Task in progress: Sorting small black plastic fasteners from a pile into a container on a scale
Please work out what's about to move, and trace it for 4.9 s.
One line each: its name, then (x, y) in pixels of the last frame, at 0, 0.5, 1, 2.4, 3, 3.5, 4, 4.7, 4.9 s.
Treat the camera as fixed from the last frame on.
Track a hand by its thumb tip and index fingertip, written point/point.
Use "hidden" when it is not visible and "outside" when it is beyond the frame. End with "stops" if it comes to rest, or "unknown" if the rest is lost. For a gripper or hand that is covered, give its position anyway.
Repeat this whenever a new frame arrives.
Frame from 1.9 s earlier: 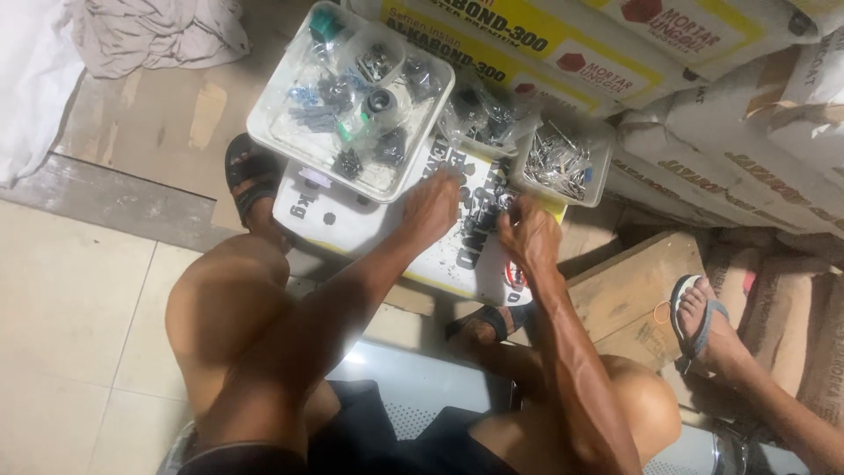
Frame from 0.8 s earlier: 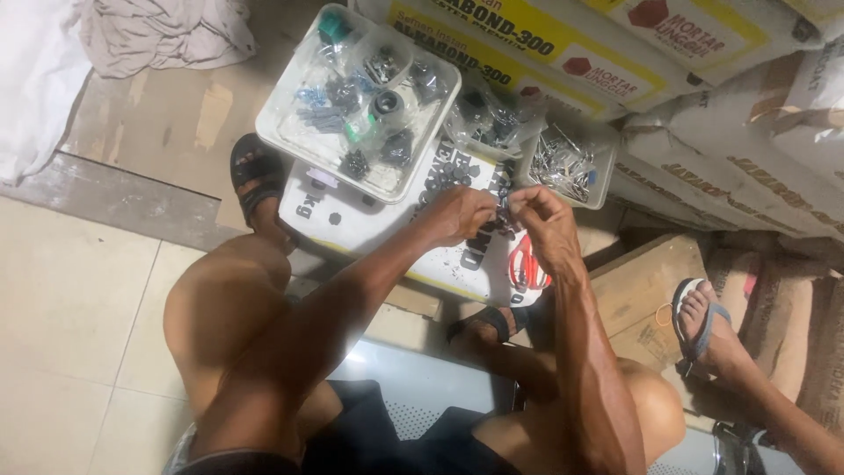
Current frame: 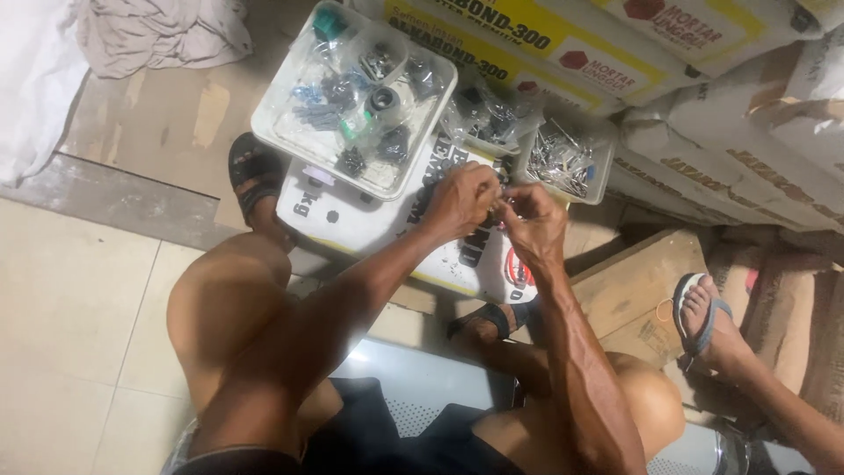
left hand: (492, 187)/(492, 195) (456, 196)/(451, 208) (461, 207)/(456, 215) (474, 204)/(475, 212) (480, 213)/(475, 215) (455, 197)/(455, 194) (454, 196)/(453, 203) (460, 205)/(456, 211) (463, 207)/(460, 211)
right hand: (498, 205)/(504, 191) (496, 225)/(491, 217) (517, 252)/(524, 240) (496, 217)/(493, 212) (483, 220)/(490, 219) (494, 238)/(500, 235) (529, 225)/(527, 213) (539, 238)/(536, 240) (514, 219)/(511, 205)

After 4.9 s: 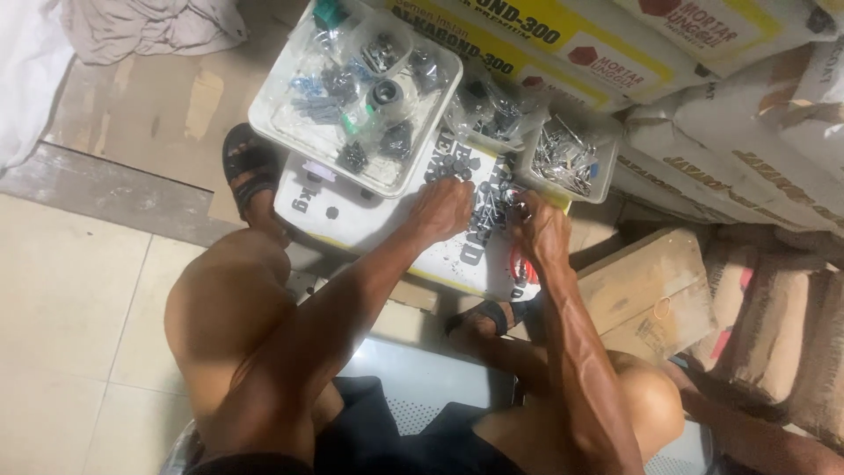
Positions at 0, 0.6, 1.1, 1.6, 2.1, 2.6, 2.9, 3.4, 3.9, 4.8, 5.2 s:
small metal nail: hidden (508, 207) (492, 199) (478, 200) (489, 202) hidden hidden hidden hidden hidden hidden
small metal nail: hidden hidden hidden hidden hidden hidden hidden hidden hidden (575, 223) (530, 231)
left hand: (466, 205)/(462, 210) (480, 205)/(485, 201) (464, 208)/(467, 212) (471, 201)/(460, 215) (483, 197)/(476, 199) (452, 191)/(451, 199) (460, 200)/(456, 209) (470, 198)/(470, 205) (476, 202)/(473, 207) (529, 226)/(539, 238) (503, 230)/(512, 238)
right hand: (517, 218)/(514, 204) (510, 222)/(508, 219) (496, 204)/(495, 199) (479, 209)/(478, 204) (491, 210)/(493, 204) (508, 243)/(502, 233) (509, 233)/(509, 221) (517, 228)/(514, 216) (515, 218)/(506, 218) (590, 238)/(590, 221) (542, 247)/(540, 235)

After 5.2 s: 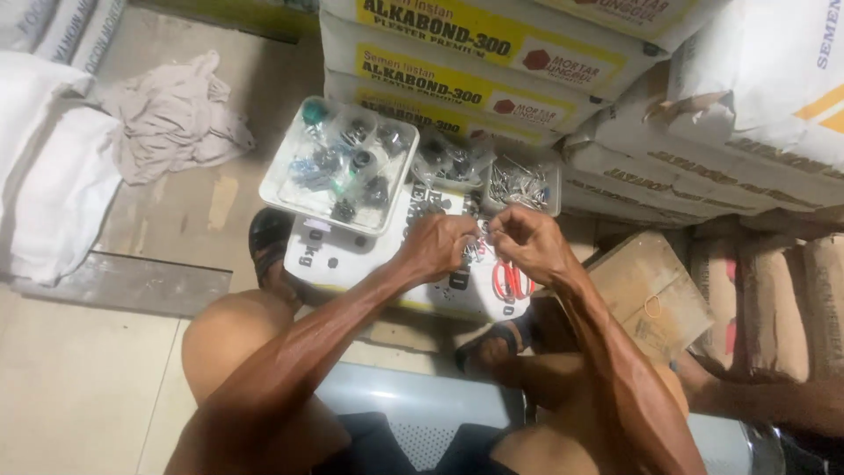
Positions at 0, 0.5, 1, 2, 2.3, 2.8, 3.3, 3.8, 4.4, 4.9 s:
small metal nail: (484, 230) (478, 209) (478, 231) hidden hidden hidden hidden hidden hidden hidden
left hand: (466, 237)/(475, 242) (467, 207)/(464, 208) (466, 232)/(466, 232) (442, 239)/(442, 242) (446, 242)/(444, 245) (447, 235)/(443, 243) (455, 232)/(449, 247) (457, 230)/(456, 226) (441, 227)/(440, 224) (444, 239)/(443, 240)
right hand: (496, 240)/(492, 231) (484, 213)/(484, 204) (479, 244)/(482, 238) (485, 238)/(497, 233) (494, 252)/(504, 243) (475, 244)/(478, 234) (471, 237)/(466, 230) (464, 234)/(465, 229) (483, 251)/(479, 243) (518, 253)/(511, 244)

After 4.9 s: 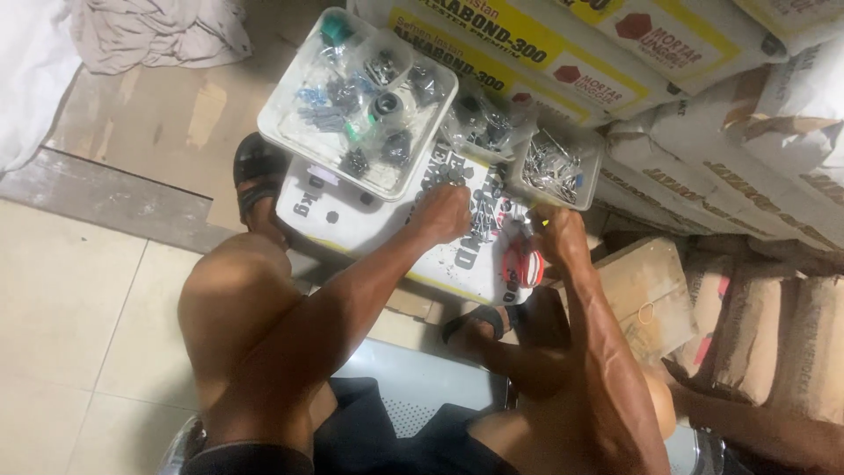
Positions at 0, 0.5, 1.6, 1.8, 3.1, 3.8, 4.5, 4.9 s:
small metal nail: hidden hidden (489, 222) (496, 203) hidden hidden hidden hidden
small metal nail: hidden hidden hidden hidden hidden (505, 200) (484, 222) (509, 197)
left hand: (463, 213)/(461, 213) (469, 218)/(472, 217) (484, 223)/(474, 231) (480, 211)/(475, 219) (453, 213)/(450, 218) (491, 213)/(493, 206) (471, 227)/(468, 234) (500, 199)/(495, 187)
right hand: (536, 242)/(532, 231) (520, 245)/(517, 233) (492, 229)/(490, 221) (507, 214)/(504, 203) (508, 218)/(511, 205) (514, 203)/(513, 192) (490, 230)/(487, 225) (513, 202)/(516, 193)

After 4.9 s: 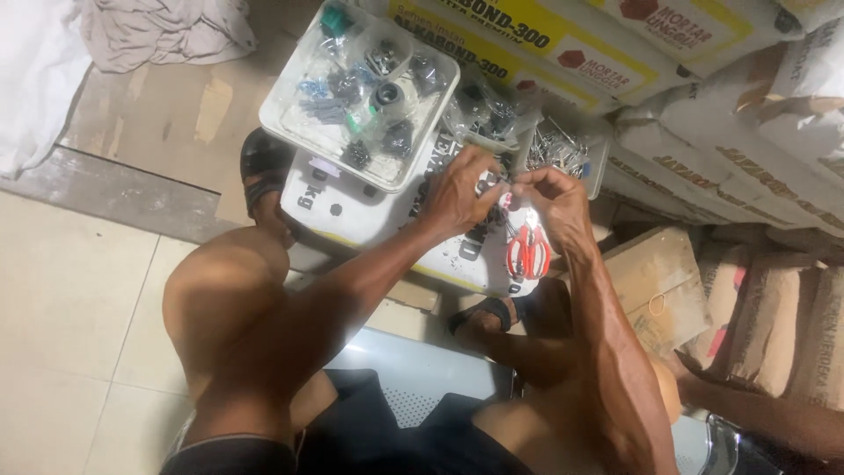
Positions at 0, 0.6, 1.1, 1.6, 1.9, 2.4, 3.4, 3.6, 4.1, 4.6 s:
small metal nail: hidden hidden hidden hidden (508, 189) (502, 179) (486, 195) (488, 207) hidden hidden
left hand: (500, 186)/(495, 175) (451, 190)/(450, 185) (452, 195)/(450, 204) (460, 198)/(457, 207) (471, 195)/(469, 196) (478, 191)/(481, 196) (479, 190)/(476, 191) (475, 189)/(468, 197) (449, 188)/(452, 190) (455, 199)/(454, 204)
right hand: (513, 189)/(516, 180) (493, 251)/(489, 244) (505, 202)/(505, 195) (507, 196)/(500, 195) (514, 200)/(508, 191) (509, 183)/(506, 174) (490, 202)/(488, 194) (492, 213)/(492, 204) (511, 231)/(505, 226) (511, 191)/(504, 189)

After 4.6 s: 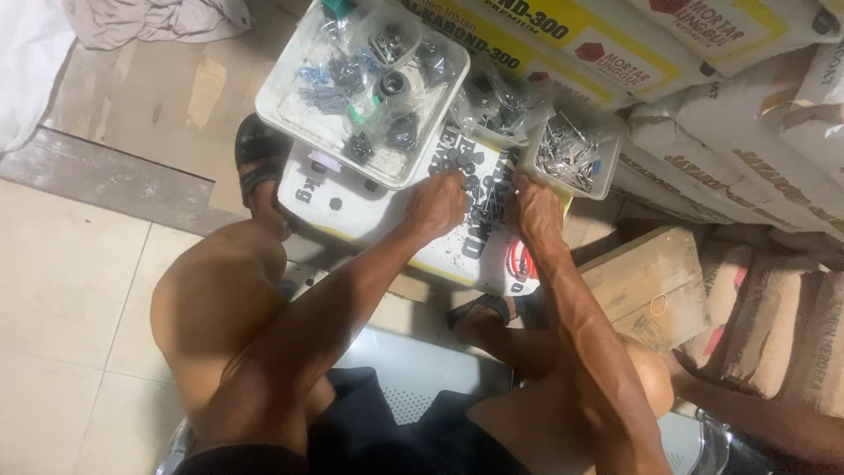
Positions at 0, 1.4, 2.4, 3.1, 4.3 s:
small metal nail: hidden (509, 189) (503, 186) (498, 205) hidden
left hand: (460, 196)/(458, 201) (487, 203)/(494, 205) (479, 196)/(478, 199) (491, 201)/(482, 215) (463, 203)/(461, 206)
right hand: (519, 189)/(511, 187) (511, 192)/(505, 181) (506, 192)/(506, 185) (500, 223)/(497, 216) (525, 217)/(514, 218)

